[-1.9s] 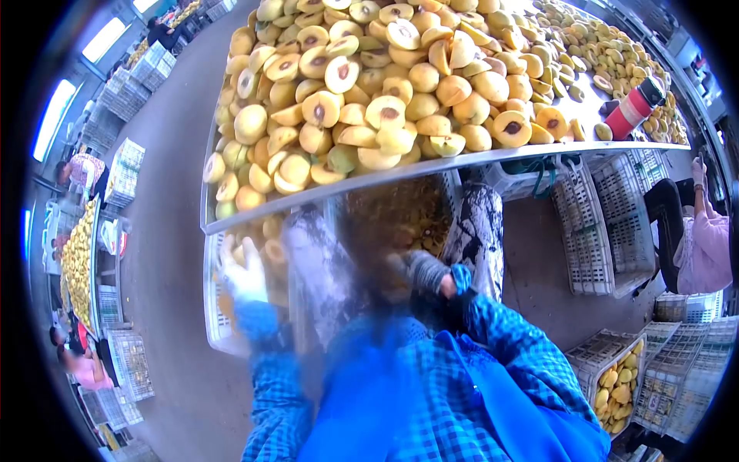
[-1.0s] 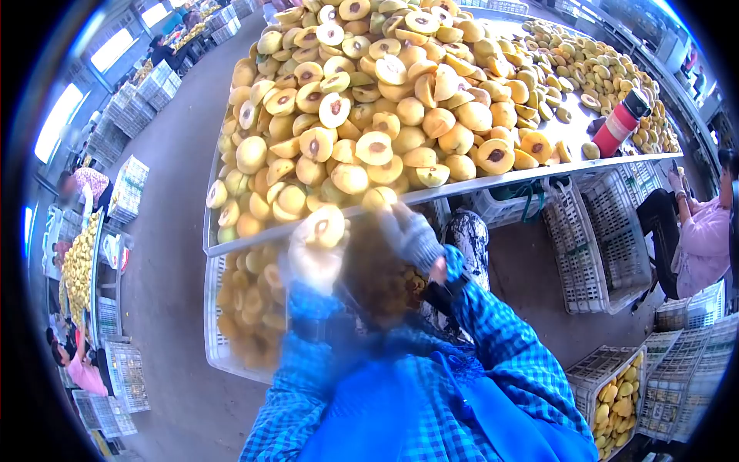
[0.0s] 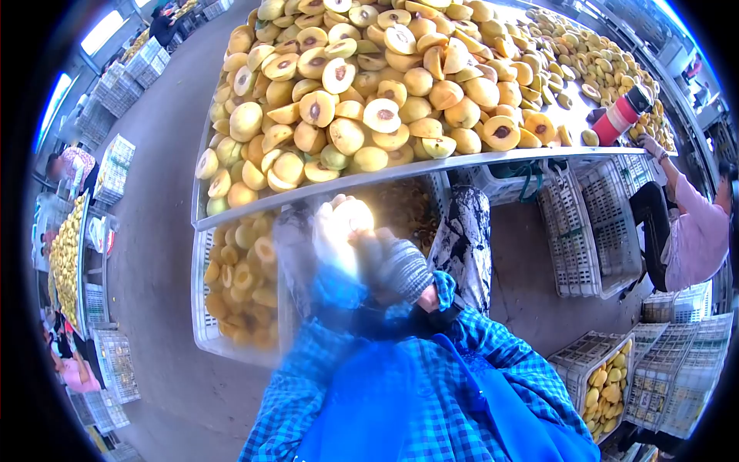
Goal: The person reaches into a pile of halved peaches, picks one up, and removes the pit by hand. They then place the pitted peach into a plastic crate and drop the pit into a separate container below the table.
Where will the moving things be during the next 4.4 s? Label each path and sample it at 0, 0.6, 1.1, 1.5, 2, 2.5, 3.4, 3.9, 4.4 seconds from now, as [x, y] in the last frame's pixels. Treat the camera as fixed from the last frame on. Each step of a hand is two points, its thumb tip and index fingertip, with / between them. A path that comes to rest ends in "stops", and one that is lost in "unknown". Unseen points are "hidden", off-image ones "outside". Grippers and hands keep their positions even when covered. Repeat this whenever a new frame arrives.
yellow peach half: [352, 218] [361, 220] [356, 227] [362, 232] [381, 265] [371, 238] hidden hidden hidden
large yellow peach half: [245, 121] [245, 121] [245, 121] [245, 121] [245, 121] [245, 121] [245, 121] [247, 127] [350, 205]
small metal pitting knife: [361, 234] hidden hidden hidden hidden hidden [379, 247] [370, 215] [364, 216]
left hand: [324, 211]/[345, 198] [349, 200]/[362, 198] [331, 210]/[353, 204] [339, 217]/[363, 212] [390, 226]/[399, 255] [383, 238]/[387, 225] [214, 233]/[188, 209] [252, 122]/[244, 107] [314, 183]/[342, 178]
right hand: [368, 259]/[361, 240] [367, 245]/[373, 244] [378, 246]/[379, 241] [380, 262]/[376, 250] [400, 279]/[388, 277] [383, 285]/[378, 270] [387, 250]/[383, 267] [381, 223]/[378, 242] [369, 236]/[365, 223]

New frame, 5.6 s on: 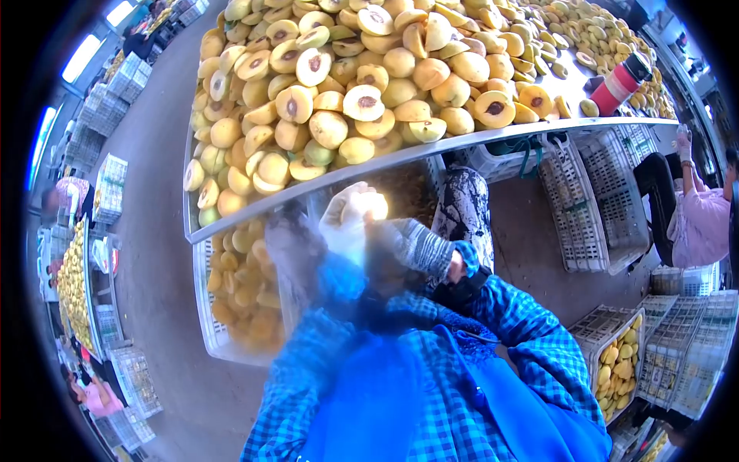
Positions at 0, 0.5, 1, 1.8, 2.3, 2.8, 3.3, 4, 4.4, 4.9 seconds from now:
large yellow peach half: [371, 208] [363, 222] [364, 234] hidden hidden hidden hidden hidden hidden hidden
yellow peach half: [262, 113] [262, 113] [262, 113] [263, 108] [326, 198] [333, 216] [339, 220] [362, 233] [360, 227] [245, 277]
small metal pitting knife: hidden hidden hidden [360, 227] [357, 167] [361, 223] hidden hidden hidden [371, 234]
left hand: [353, 193]/[363, 187] [365, 211]/[362, 201] [376, 229]/[375, 216] [272, 118]/[262, 96] [330, 225]/[304, 175] [299, 201]/[342, 193] [358, 212]/[361, 214] [367, 230]/[375, 229] [358, 211]/[368, 216] [243, 252]/[236, 243]
right hand: [378, 233]/[372, 244] [380, 271]/[373, 269] [386, 267]/[375, 274] [373, 238]/[366, 244] [346, 201]/[337, 187] [371, 236]/[373, 230] [370, 246]/[351, 226] [376, 242]/[376, 267] [375, 263]/[368, 270] [380, 245]/[363, 250]

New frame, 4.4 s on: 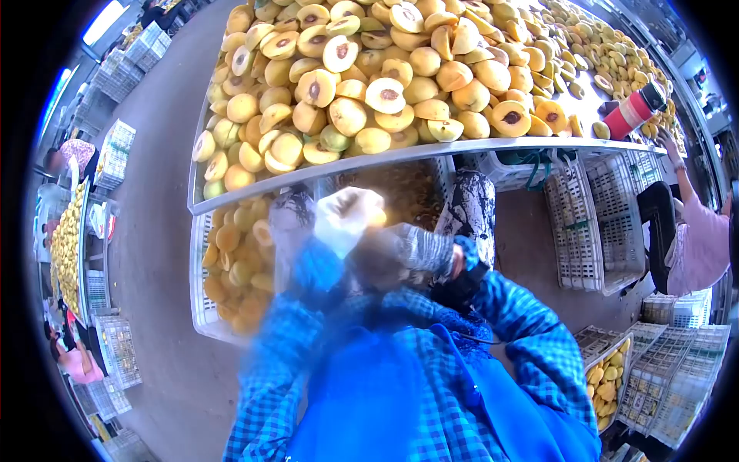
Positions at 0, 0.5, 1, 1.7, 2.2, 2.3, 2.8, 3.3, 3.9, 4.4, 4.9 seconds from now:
yellow peach half: [369, 215] [244, 253] hidden hidden hidden hidden hidden hidden hidden hidden hidden
yellow peach half: [242, 107] [242, 107] [240, 100] [326, 186] [346, 195] [361, 204] [360, 213] hidden hidden hidden hidden
yellow peach half: [275, 117] [275, 117] [275, 117] [275, 117] [275, 117] [275, 117] [275, 117] [275, 117] [285, 158] [348, 174] [353, 195]
small metal pitting knife: hidden [376, 225] [371, 227] hidden hidden hidden hidden [358, 230] [346, 180] [357, 190] hidden
left hand: [370, 198]/[379, 204] [247, 227]/[241, 218] [243, 118]/[250, 92] [288, 167]/[324, 162] [323, 171]/[352, 179] [342, 173]/[366, 187] [353, 197]/[369, 192] [256, 153]/[239, 119] [243, 141]/[276, 131] [329, 165]/[335, 153] [335, 184]/[351, 175]
right hand: [381, 252]/[372, 258] [384, 237]/[367, 240] [390, 240]/[379, 237] [341, 209]/[340, 199] [354, 235]/[350, 225] [369, 232]/[356, 238] [378, 241]/[357, 248] [372, 251]/[367, 246] [354, 197]/[351, 196] [367, 211]/[354, 187] [371, 228]/[366, 210]

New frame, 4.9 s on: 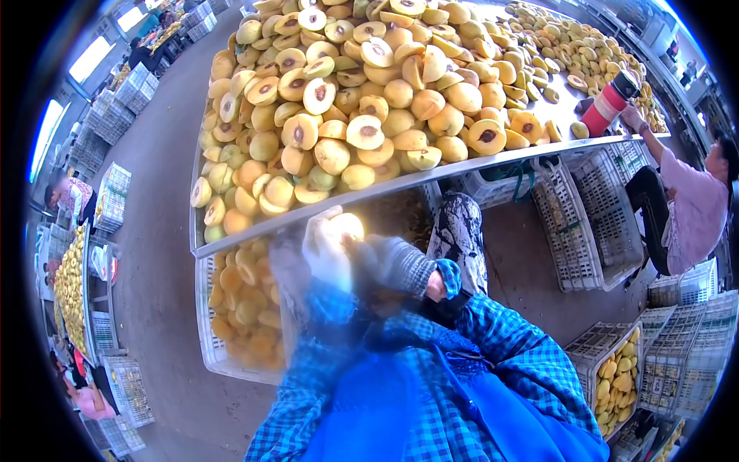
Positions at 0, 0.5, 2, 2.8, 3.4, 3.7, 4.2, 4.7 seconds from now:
pale yellow peach half: [434, 64] [434, 64] hidden [309, 209] [334, 227] [338, 224] [348, 229] [357, 232]
left hand: [326, 223]/[339, 213] [344, 225]/[355, 222] [422, 76]/[462, 58] [272, 190]/[311, 185] [307, 209]/[330, 208] [317, 209]/[338, 207] [331, 215]/[344, 213] [348, 211]/[368, 221]
right hand: [363, 259]/[357, 243] [385, 251]/[371, 259] [376, 272]/[377, 279] [363, 239]/[368, 234] [354, 251]/[352, 239] [364, 252]/[348, 231] [368, 257]/[355, 242] [367, 260]/[359, 249]

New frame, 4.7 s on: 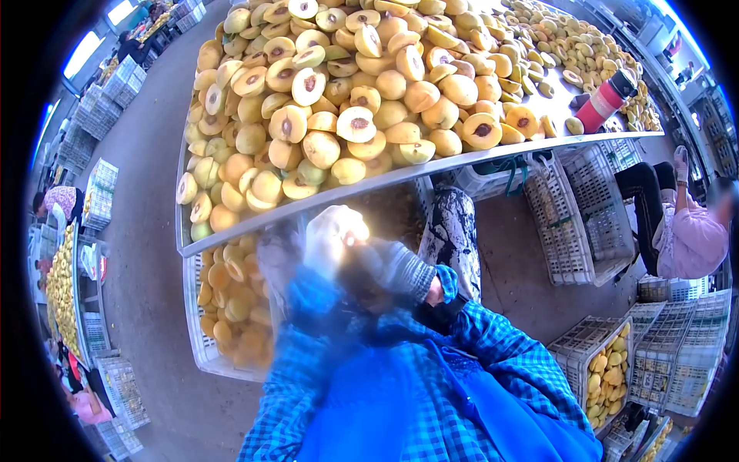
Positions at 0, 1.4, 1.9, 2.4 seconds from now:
pale yellow peach half: [349, 230] [289, 244] hidden hidden
pale-faced peach half: [356, 124] [356, 124] [356, 124] [351, 148]
small metal pitting knife: hidden [331, 282] [354, 256] [402, 209]
left hand: [338, 209]/[360, 218] [257, 225]/[284, 216] [338, 135]/[319, 102] [360, 138]/[357, 126]
right hand: [359, 259]/[351, 247] [349, 282]/[336, 294] [366, 277]/[361, 277] [405, 238]/[398, 217]

